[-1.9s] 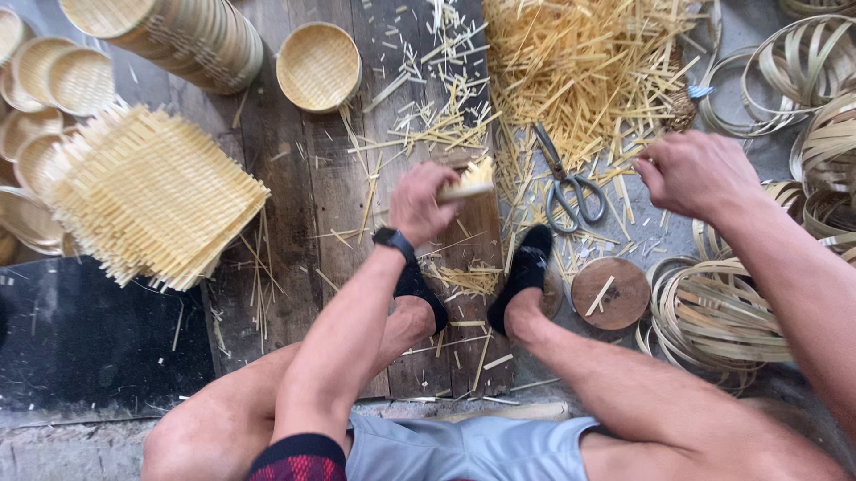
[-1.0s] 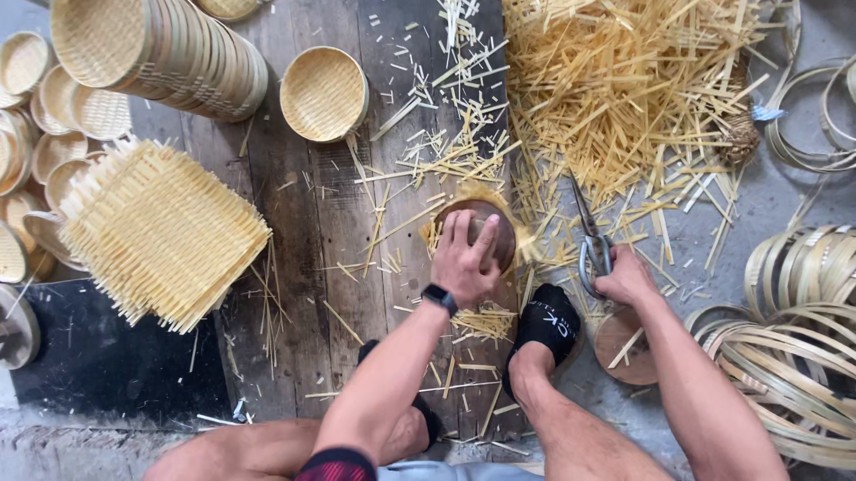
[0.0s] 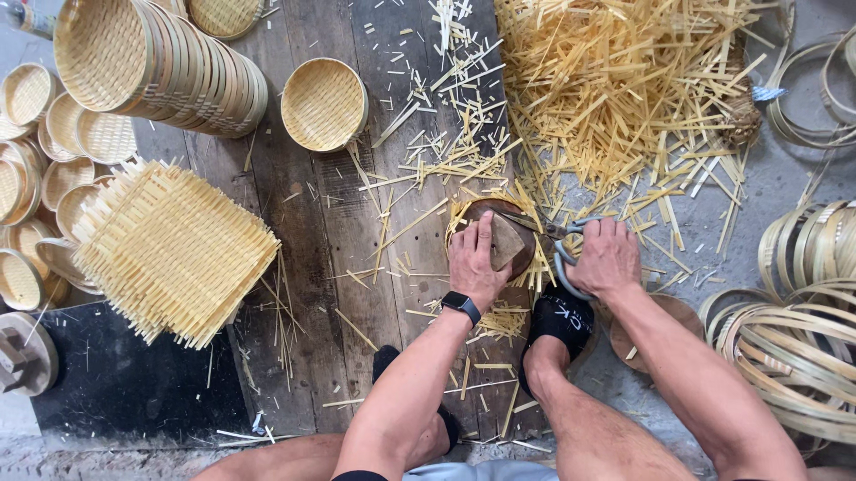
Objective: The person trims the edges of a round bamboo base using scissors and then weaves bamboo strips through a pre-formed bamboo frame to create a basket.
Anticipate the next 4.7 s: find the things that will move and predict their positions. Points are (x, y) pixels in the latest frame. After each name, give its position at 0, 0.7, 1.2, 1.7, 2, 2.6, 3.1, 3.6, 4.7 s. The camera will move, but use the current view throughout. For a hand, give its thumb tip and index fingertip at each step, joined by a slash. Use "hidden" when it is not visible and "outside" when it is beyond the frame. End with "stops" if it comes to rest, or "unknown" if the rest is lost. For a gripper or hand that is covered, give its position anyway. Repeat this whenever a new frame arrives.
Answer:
large grey-handled scissors: (552, 234) (576, 234) (571, 228) (566, 231) (563, 231) (565, 230) (557, 229) (552, 223) (611, 210)
left hand: (508, 264)/(487, 210) (518, 260)/(490, 212) (504, 277)/(518, 240) (504, 288)/(513, 269) (518, 274)/(513, 233) (498, 275)/(497, 221) (509, 267)/(506, 225) (494, 287)/(520, 257) (468, 204)/(460, 198)
right hand: (563, 256)/(596, 236) (581, 247)/(611, 236) (587, 238)/(607, 230) (574, 250)/(606, 230) (593, 241)/(605, 237) (577, 243)/(606, 230) (569, 248)/(600, 230) (566, 240)/(597, 222) (608, 250)/(645, 219)

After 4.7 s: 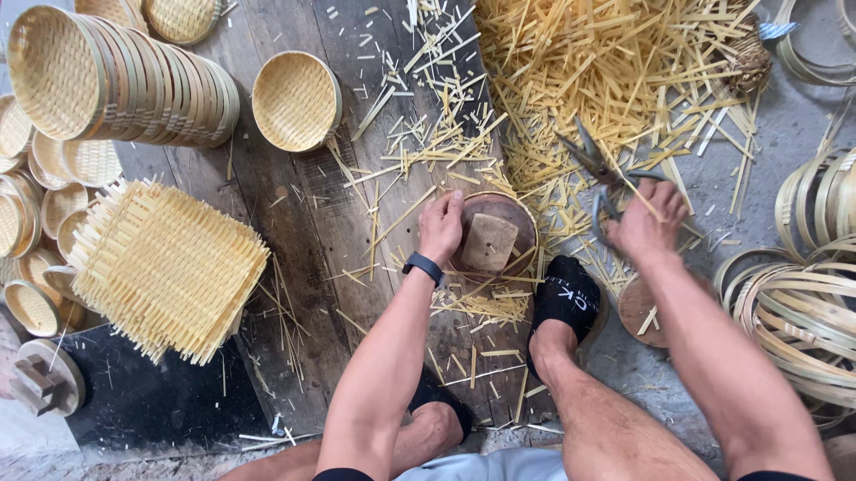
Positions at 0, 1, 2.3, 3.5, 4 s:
round wooden mold with block handle: (492, 237) (495, 247) (502, 247) (549, 259) (554, 256)
small round woven bamboo basket: (492, 234) (494, 244) (493, 231) (296, 101) (284, 98)
left hand: (461, 191)/(453, 185) (451, 249)/(448, 245) (470, 242)/(472, 221) (323, 153)/(330, 142) (314, 147)/(317, 131)
right hand: (615, 223)/(651, 187) (533, 248)/(531, 252) (500, 257)/(501, 244) (566, 270)/(574, 239) (572, 269)/(579, 239)

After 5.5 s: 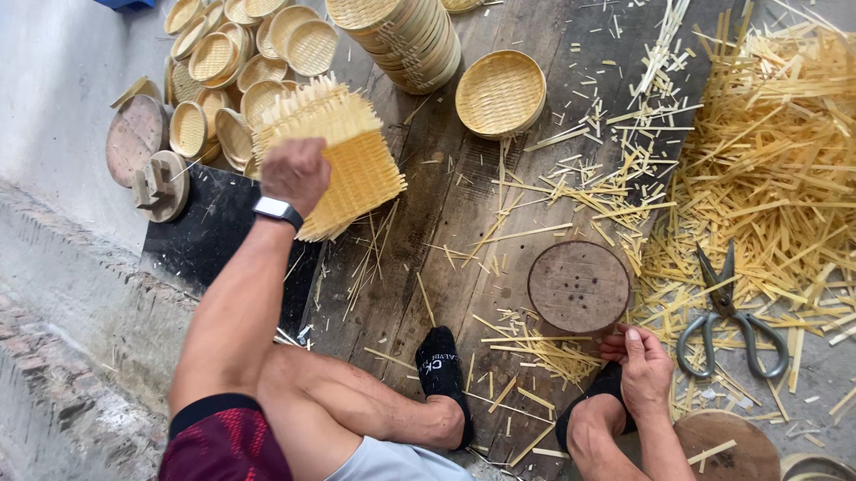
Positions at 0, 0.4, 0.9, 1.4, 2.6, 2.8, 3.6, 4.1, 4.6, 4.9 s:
large grey-handled scissors: (724, 307) (724, 307) (724, 307) (724, 307) (724, 307) (724, 307) (724, 307) (709, 299) (827, 391) outside
square woven bamboo mat: (325, 140) (575, 281) (568, 282) (590, 280) stops
tied bundle of bamboo hoops: outside outside outside outside outside (841, 323) (811, 280) outside outside outside
left hand: (319, 150)/(323, 148) (548, 329)/(572, 316) (524, 275)/(516, 267) (520, 253)/(503, 233) (475, 241)/(459, 230) (471, 241)/(450, 227) (599, 307)/(599, 254) (589, 310)/(600, 272) (592, 314)/(603, 279) (594, 319)/(603, 282)
right hand: (632, 333)/(619, 328) (626, 311)/(620, 305) (610, 308)/(617, 302) (778, 425)/(817, 427) outside (795, 408)/(783, 403) (824, 336)/(804, 334) (696, 342)/(743, 336) (757, 392)/(762, 395) outside

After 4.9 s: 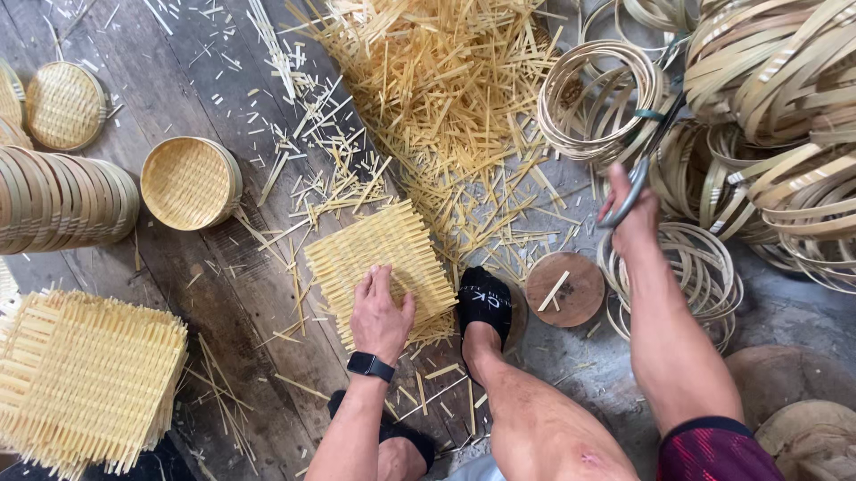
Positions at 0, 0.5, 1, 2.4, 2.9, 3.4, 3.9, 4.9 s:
large grey-handled scissors: (645, 160) (597, 248) (589, 319) (611, 286) (600, 312) (597, 320) (620, 302) (630, 274)
tied bundle of bamboo hoops: (605, 104) (577, 150) (561, 194) (589, 201) (537, 220) (534, 224) (540, 219) (566, 176)
green tie string: (651, 115) (612, 133) (577, 208) (612, 238) (565, 222) (582, 225) (585, 223) (612, 201)
left hand: (408, 296)/(387, 267) (408, 296)/(388, 268) (410, 296)/(390, 270) (413, 302)/(393, 275) (413, 300)/(393, 272) (542, 273)/(551, 233) (541, 270)/(558, 252) (559, 235)/(580, 215)
right hand: (617, 165)/(615, 191) (584, 259)/(569, 268) (578, 333)/(572, 344) (594, 281)/(598, 311) (603, 321)/(612, 349) (586, 334)/(600, 362) (607, 321)/(626, 355) (605, 294)/(627, 321)

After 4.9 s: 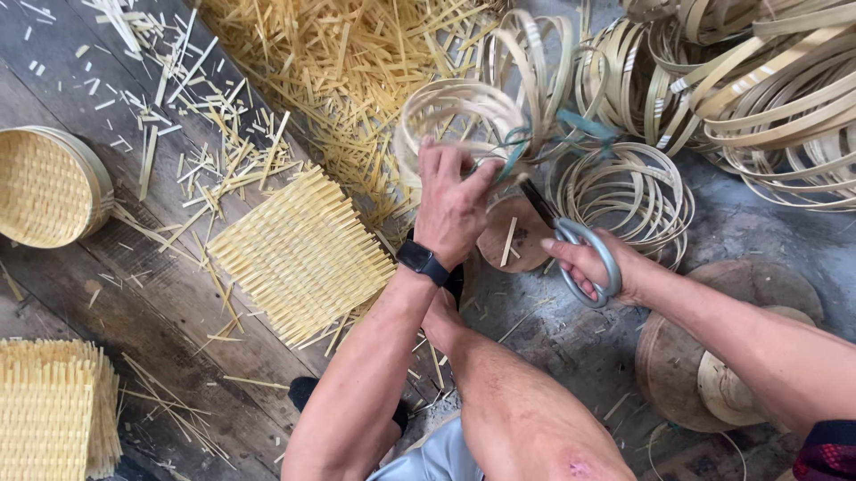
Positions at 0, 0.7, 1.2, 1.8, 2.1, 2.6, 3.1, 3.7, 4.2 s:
large grey-handled scissors: (562, 230) (563, 277) (514, 220) (521, 223) stops
tied bundle of bamboo hoops: (488, 114) (528, 32) (528, 32) (505, 78) (514, 51) stops
green tie string: (542, 136) (519, 7) (519, 7) outside hidden hidden hidden hidden hidden
left hand: (484, 191)/(503, 165) (507, 142)/(484, 90) (348, 279)/(290, 243) (348, 278)/(305, 242) (348, 276)/(305, 241) (345, 281)/(304, 245) stops
right hand: (544, 243)/(569, 267) (551, 299)/(568, 319) (515, 237)/(536, 219) outside (492, 74)/(494, 45) (404, 204)/(397, 126) (423, 180)/(410, 175) (487, 119)/(475, 112) (496, 87)/(501, 67)

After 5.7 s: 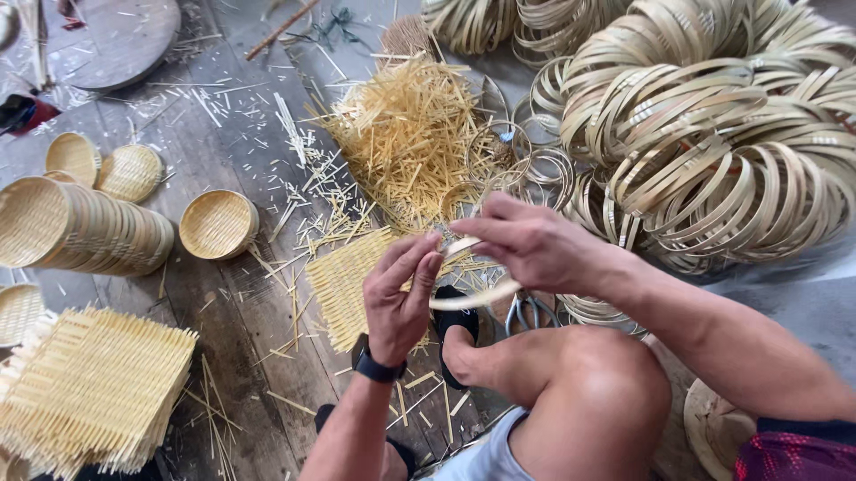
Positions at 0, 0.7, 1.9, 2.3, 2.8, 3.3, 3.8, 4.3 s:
single thin bamboo hoop: (471, 271) (424, 392) (380, 326) (351, 304) (351, 292) stops
left hand: (435, 264)/(423, 233) (307, 305)/(351, 348) (327, 303)/(341, 313) (295, 293)/(313, 302) (321, 314)/(313, 305) (317, 312)/(314, 312) stops
right hand: (483, 247)/(463, 223) (361, 352)/(358, 341) (388, 264)/(410, 286) (381, 270)/(380, 272) (377, 269)/(377, 259) stops

